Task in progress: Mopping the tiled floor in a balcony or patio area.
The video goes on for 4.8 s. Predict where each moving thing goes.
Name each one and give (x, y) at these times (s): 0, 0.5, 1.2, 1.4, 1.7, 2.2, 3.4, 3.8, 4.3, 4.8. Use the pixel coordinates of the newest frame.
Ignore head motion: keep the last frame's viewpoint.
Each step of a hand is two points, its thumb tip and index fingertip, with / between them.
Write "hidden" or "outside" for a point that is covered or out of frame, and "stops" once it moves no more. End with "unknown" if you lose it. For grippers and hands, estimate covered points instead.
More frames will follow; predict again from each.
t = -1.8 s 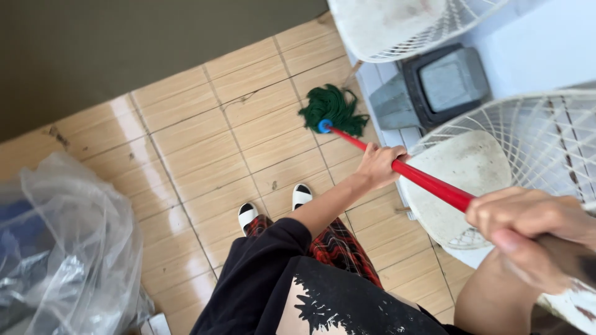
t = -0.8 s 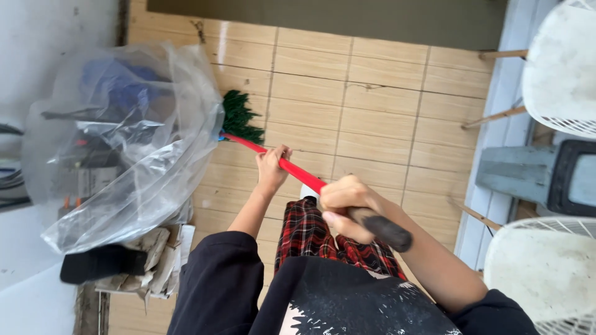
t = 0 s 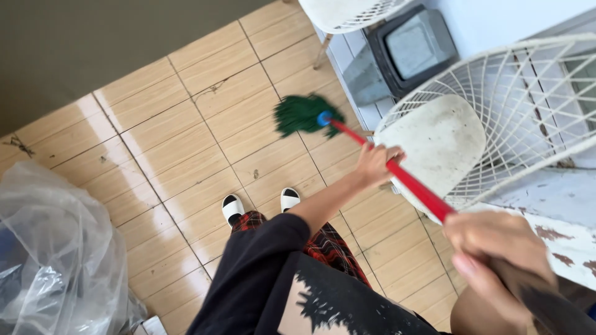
red-handled green string mop: (395, 168) (392, 164) (139, 279) (84, 309) (98, 297) (289, 230) (267, 255) outside (156, 320) (363, 259)
left hand: (403, 158)/(401, 160) (400, 153)/(396, 158) (182, 232)/(180, 238) (125, 258)/(125, 262) (136, 250)/(136, 254) (310, 204)/(313, 197) (286, 231)/(287, 223) (153, 282)/(154, 285) (195, 274)/(189, 272) (376, 234)/(372, 229)
right hand: (458, 257)/(470, 261) (472, 233)/(488, 243) outside outside outside outside (352, 328)/(355, 328) outside outside outside

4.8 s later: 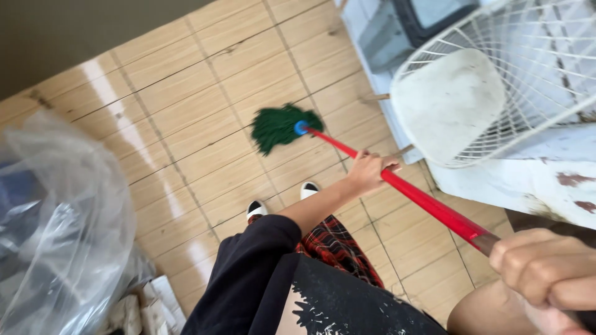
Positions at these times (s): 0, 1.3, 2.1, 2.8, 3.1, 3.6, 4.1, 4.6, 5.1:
red-handled green string mop: (389, 177) (194, 247) (187, 248) (458, 197) (475, 192) (378, 218) (183, 301) (174, 290) (365, 250)
left hand: (398, 172)/(394, 169) (225, 210)/(224, 216) (216, 214)/(215, 216) (453, 189)/(450, 188) (469, 183)/(460, 185) (379, 208)/(378, 201) (209, 249)/(210, 256) (198, 248)/(195, 252) (369, 223)/(368, 220)
right hand: (568, 330)/(555, 297) (217, 323)/(235, 312) (207, 317)/(230, 303) (575, 299)/(591, 324) outside (556, 304)/(575, 303) outside outside outside

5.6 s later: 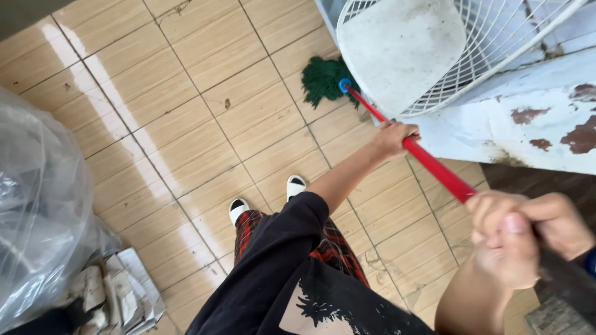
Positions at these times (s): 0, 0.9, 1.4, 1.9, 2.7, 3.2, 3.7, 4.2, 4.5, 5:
red-handled green string mop: (411, 145) (156, 263) (93, 297) (272, 240) (426, 190) (305, 236) outside (142, 315) (248, 284) (453, 236)
left hand: (419, 141)/(414, 141) (200, 228)/(195, 227) (135, 249)/(134, 251) (295, 205)/(295, 200) (425, 173)/(419, 171) (321, 210)/(321, 207) (154, 273)/(154, 276) (177, 259)/(176, 261) (274, 240)/(271, 235) (444, 212)/(446, 208)
right hand: (506, 215)/(514, 228) (167, 315)/(166, 324) outside outside (509, 278)/(520, 298) (425, 318)/(439, 323) outside outside outside outside

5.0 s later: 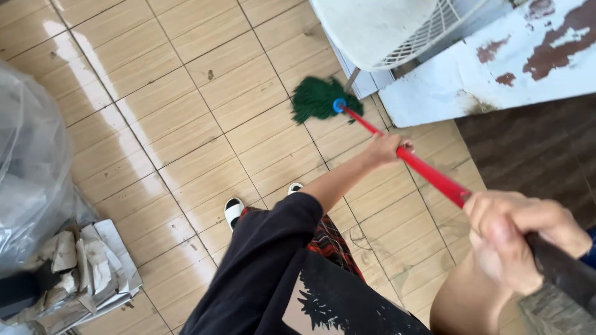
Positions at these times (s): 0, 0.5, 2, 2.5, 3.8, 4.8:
red-handled green string mop: (404, 154) (363, 170) (300, 216) (447, 191) (126, 331) (445, 217)
left hand: (408, 156)/(410, 152) (373, 168)/(372, 167) (314, 201)/(316, 193) (441, 186)/(441, 184) (159, 277)/(157, 281) (439, 200)/(438, 197)
right hand: (494, 230)/(506, 240) (482, 243)/(504, 252) (405, 328)/(410, 328) (550, 276)/(547, 291) outside (532, 334)/outside

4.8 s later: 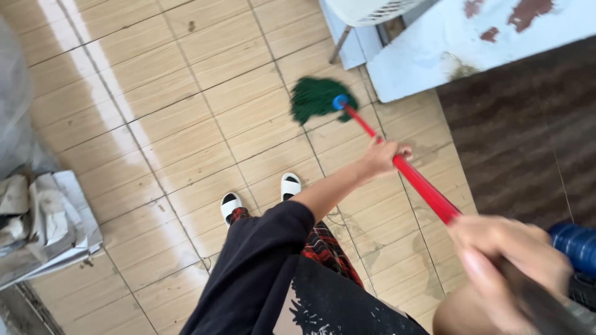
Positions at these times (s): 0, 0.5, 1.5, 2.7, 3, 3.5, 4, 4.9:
red-handled green string mop: (401, 163) (415, 162) (80, 298) (451, 210) (438, 223) (410, 233) (560, 193) (385, 207)
left hand: (406, 162)/(405, 159) (414, 163)/(414, 160) (126, 249)/(123, 251) (436, 192)/(437, 190) (425, 202)/(422, 201) (387, 212)/(391, 209) (513, 192)/(519, 187) (370, 186)/(371, 181)
right hand: (456, 242)/(458, 252) (538, 242)/(538, 250) outside (546, 322)/(545, 334) outside outside outside (566, 238)/(575, 231)

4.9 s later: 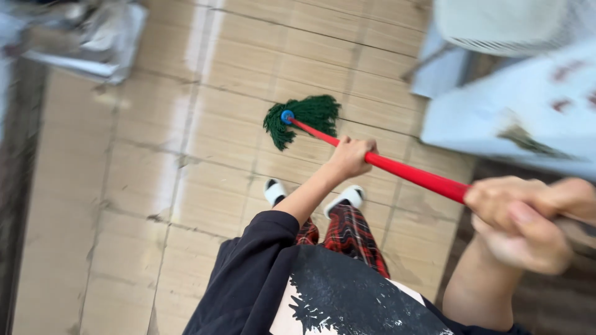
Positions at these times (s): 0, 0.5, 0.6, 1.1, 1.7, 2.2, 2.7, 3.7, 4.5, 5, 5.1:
red-handled green string mop: (372, 158) (219, 104) (200, 92) (104, 42) (28, 35) (154, 125) (277, 218) (440, 255) outside (449, 212) (404, 204)
left hand: (369, 161)/(372, 156) (251, 99)/(247, 99) (235, 88)/(232, 90) (158, 52)/(155, 52) (108, 50)/(106, 48) (212, 140)/(217, 137) (302, 212)/(306, 211) (407, 244)/(409, 246) (552, 265)/(562, 260) (427, 204)/(429, 198) (389, 195)/(391, 190)
right hand: (522, 212)/(533, 218) (234, 107)/(247, 110) (202, 87)/(216, 89) (52, 11)/(63, 14) outside (49, 178)/(57, 191) (217, 309)/(214, 329) outside outside outside outside

